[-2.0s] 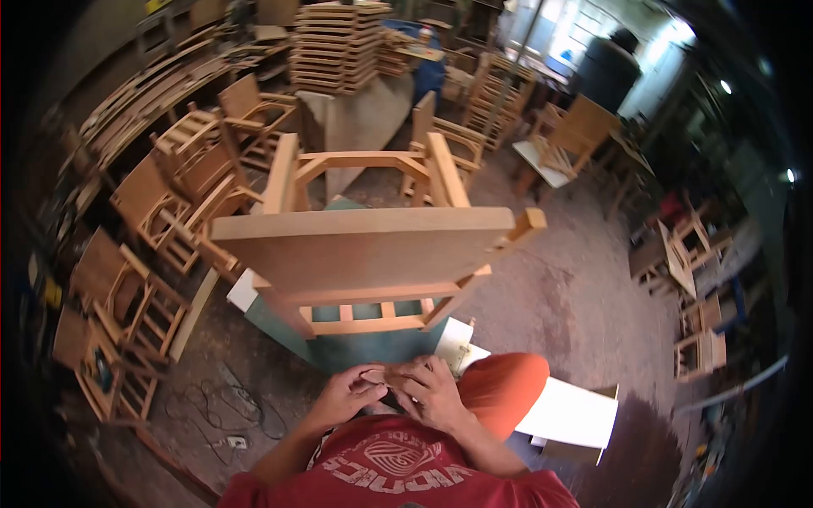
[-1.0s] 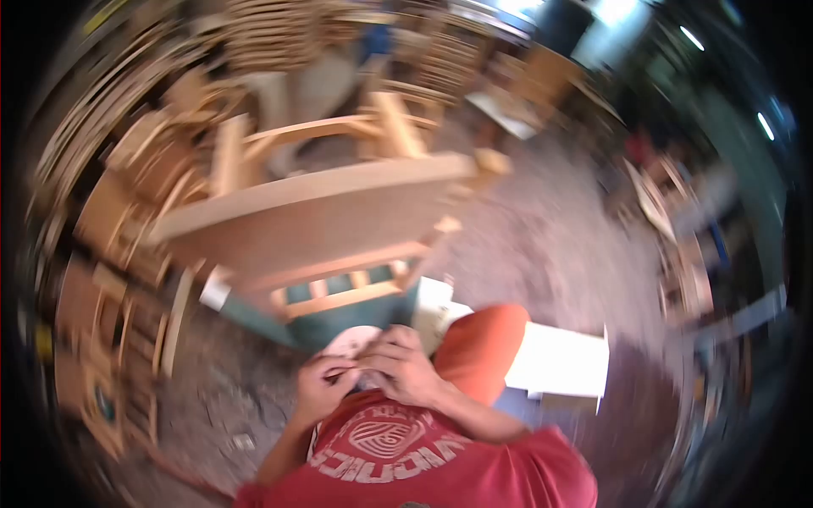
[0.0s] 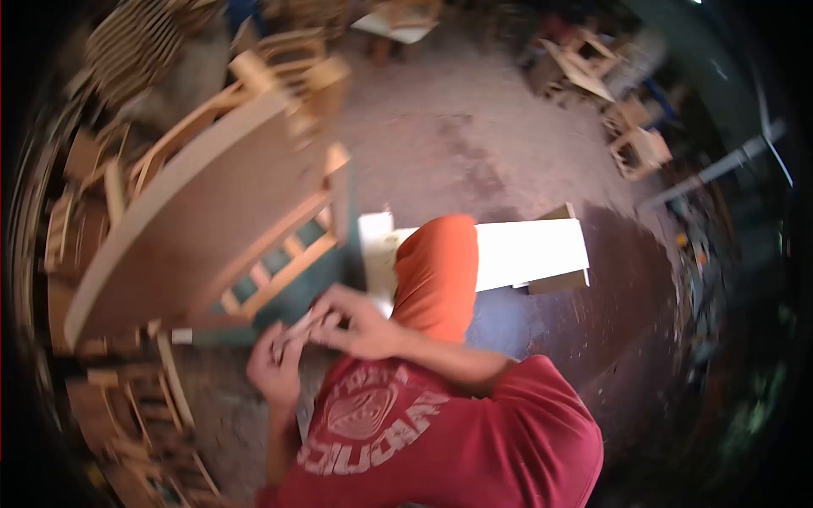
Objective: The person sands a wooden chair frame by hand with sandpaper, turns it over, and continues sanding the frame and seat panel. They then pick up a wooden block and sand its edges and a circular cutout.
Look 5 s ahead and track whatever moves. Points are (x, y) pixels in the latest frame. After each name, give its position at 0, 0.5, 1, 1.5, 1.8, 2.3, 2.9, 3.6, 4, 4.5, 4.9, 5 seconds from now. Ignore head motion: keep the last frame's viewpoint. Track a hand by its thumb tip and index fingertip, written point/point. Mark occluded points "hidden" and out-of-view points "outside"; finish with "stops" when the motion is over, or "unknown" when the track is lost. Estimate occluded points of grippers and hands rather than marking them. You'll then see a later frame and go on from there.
round sandpaper disc with holes: (300, 329) (294, 325) (307, 344) (317, 332) (325, 332) hidden hidden (335, 158) (329, 155) (310, 147) (317, 154) (315, 148)
left hand: (290, 339)/(278, 325) (298, 336)/(285, 322) (322, 341)/(302, 314) (319, 336)/(311, 336) (322, 337)/(313, 340) (328, 336)/(312, 339) (331, 341)/(318, 338) (167, 209)/(129, 137) (239, 187)/(206, 130) (234, 195)/(201, 141) (234, 201)/(205, 135) (239, 203)/(211, 134)
right hand: (318, 334)/(316, 321) (301, 308)/(302, 311) (315, 343)/(308, 336) (316, 341)/(319, 332) (322, 339)/(322, 334) (327, 340)/(331, 336) (336, 348)/(324, 341) (365, 183)/(373, 161) (345, 175)/(348, 152) (317, 166)/(320, 138) (321, 160)/(321, 146) (321, 152)/(320, 144)

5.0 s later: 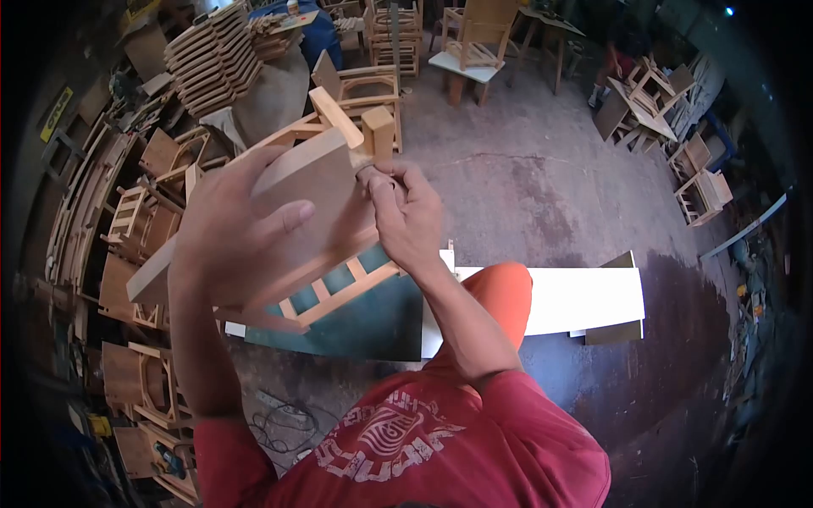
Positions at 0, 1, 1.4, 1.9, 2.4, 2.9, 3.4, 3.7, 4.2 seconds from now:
right hand: (374, 181)/(376, 174) (380, 199)/(367, 173) (376, 196)/(357, 168) (370, 194)/(363, 183) (379, 191)/(368, 185) (379, 180)/(367, 171) (396, 211)/(374, 174) (383, 202)/(363, 171) (376, 202)/(356, 173)

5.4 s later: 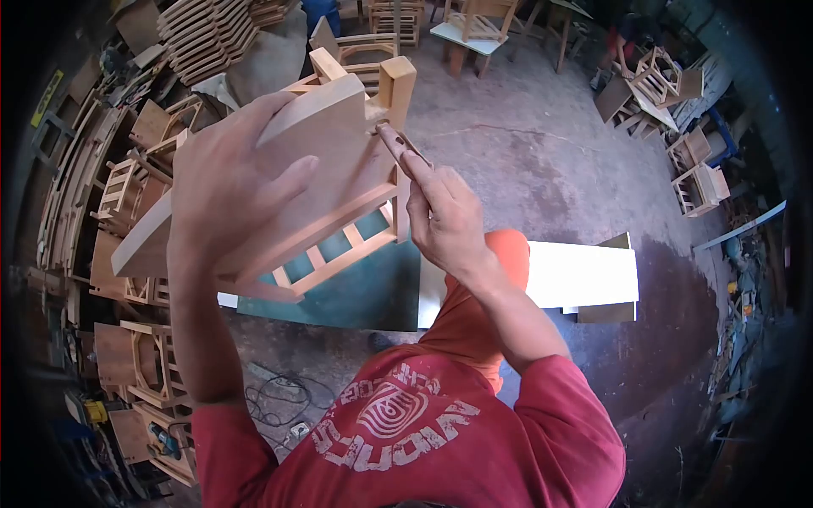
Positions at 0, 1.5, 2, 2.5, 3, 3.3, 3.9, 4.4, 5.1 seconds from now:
round sandpaper disc with holes: (395, 144) (397, 137) (382, 139) (375, 133) (378, 124) stops
right hand: (414, 184)/(399, 150) (411, 169)/(416, 148) (387, 172)/(395, 144) (383, 167)/(380, 133) (368, 169)/(378, 115) (369, 165)/(372, 129) (366, 174)/(364, 139) (401, 166)/(379, 123) (374, 187)/(378, 126)

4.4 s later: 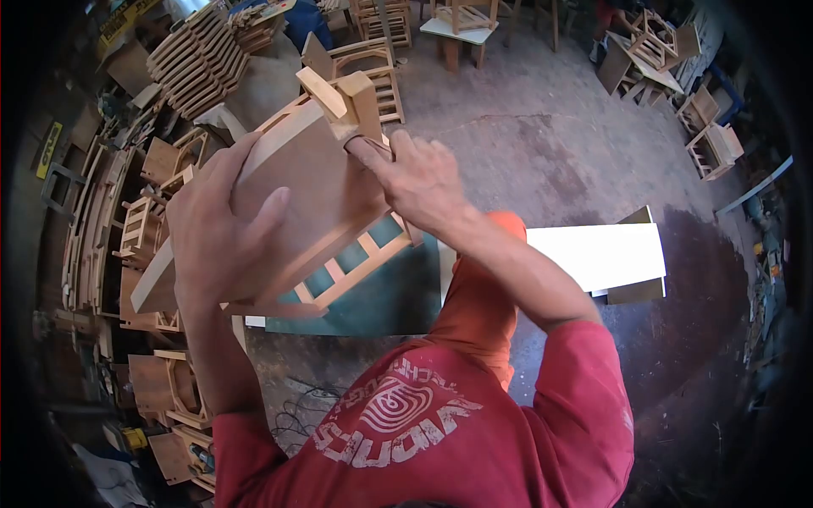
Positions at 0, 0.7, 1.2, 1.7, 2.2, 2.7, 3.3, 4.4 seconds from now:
left hand: (280, 194)/(256, 139) (270, 191)/(254, 138) (268, 185)/(251, 139) (269, 184)/(251, 139) (268, 180)/(252, 136) (270, 182)/(254, 138) (266, 170)/(253, 135) (267, 171)/(253, 140)
right hand: (385, 177)/(354, 139) (362, 202)/(353, 142) (395, 174)/(364, 150) (367, 174)/(352, 144) (363, 169)/(355, 144) (353, 164)/(342, 156) (348, 175)/(358, 176) (367, 155)/(376, 166)

